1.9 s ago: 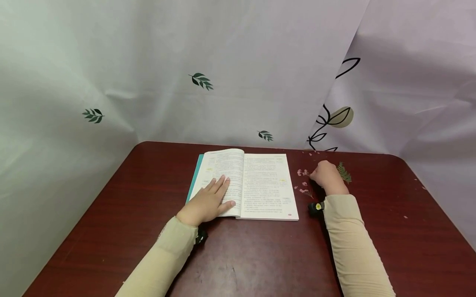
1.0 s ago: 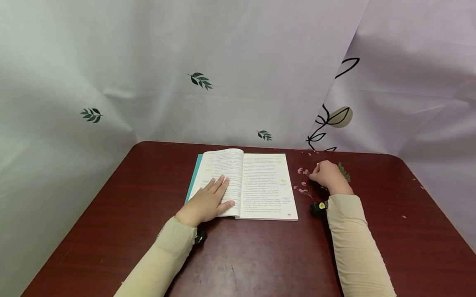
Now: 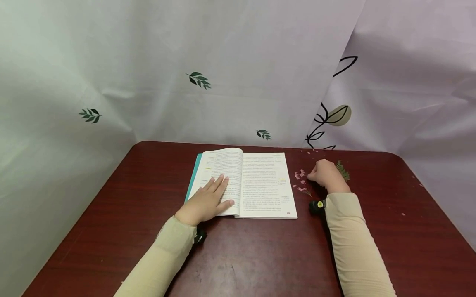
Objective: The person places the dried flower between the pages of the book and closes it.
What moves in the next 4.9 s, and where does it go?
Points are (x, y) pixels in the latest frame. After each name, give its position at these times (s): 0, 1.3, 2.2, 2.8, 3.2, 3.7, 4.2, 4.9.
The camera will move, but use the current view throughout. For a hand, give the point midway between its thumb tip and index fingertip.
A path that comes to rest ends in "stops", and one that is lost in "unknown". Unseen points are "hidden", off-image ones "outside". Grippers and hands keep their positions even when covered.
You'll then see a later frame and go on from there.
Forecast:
small pink dried flower sprig: (301, 175) (282, 158) (259, 161) (249, 164) (249, 165) (248, 164) (249, 168) (250, 169)
right hand: (313, 179) (289, 164) (264, 169) (255, 170) (255, 169) (254, 170) (254, 170) (264, 171)

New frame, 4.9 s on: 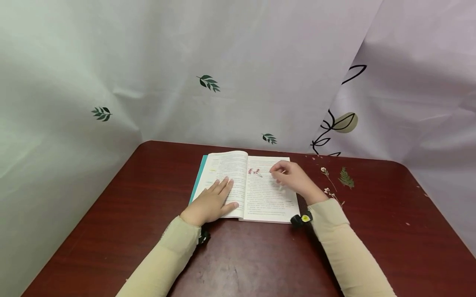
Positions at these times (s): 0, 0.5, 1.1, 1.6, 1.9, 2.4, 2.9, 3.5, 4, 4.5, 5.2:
right hand: (269, 174) (308, 164) (330, 168) (332, 179) (331, 182) (333, 184) (332, 186) (330, 181) (339, 184) (336, 188) (329, 181)

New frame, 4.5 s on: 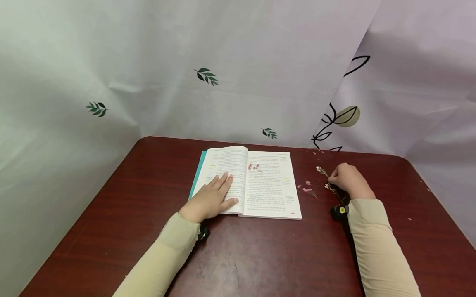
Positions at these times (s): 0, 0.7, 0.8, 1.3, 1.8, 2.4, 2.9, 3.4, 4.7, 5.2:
white dried flower with green stem: (323, 172) (323, 172) (323, 172) (323, 173) (322, 173) (317, 174) (317, 175) (317, 174) (312, 170) (307, 164)
right hand: (337, 183) (330, 176) (330, 177) (335, 182) (333, 182) (330, 173) (329, 178) (333, 183) (325, 177) (316, 170)

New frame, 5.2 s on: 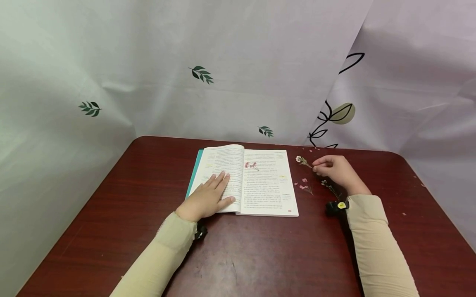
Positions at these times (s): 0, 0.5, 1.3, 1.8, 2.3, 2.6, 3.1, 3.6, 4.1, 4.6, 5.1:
white dried flower with green stem: (303, 162) (295, 155) (281, 150) (269, 153) (263, 157) (262, 160) stops
right hand: (313, 168) (303, 162) (287, 159) (274, 160) (268, 163) (266, 164) (266, 165) (272, 165) (285, 165) (301, 180) (311, 194)

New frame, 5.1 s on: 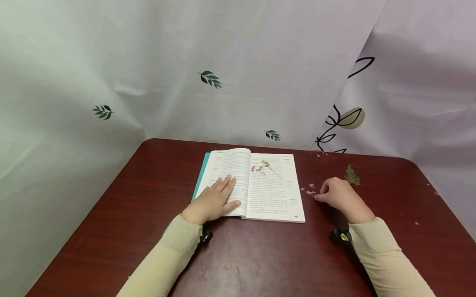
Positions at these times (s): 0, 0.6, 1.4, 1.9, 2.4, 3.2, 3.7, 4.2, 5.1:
branching pink dried flower sprig: (310, 191) (309, 192) (308, 188) (309, 182) (308, 178) (309, 168) (304, 162) (291, 158) (280, 160)
right hand: (318, 199) (324, 201) (322, 194) (322, 189) (317, 185) (316, 176) (309, 171) (295, 166) (285, 166)

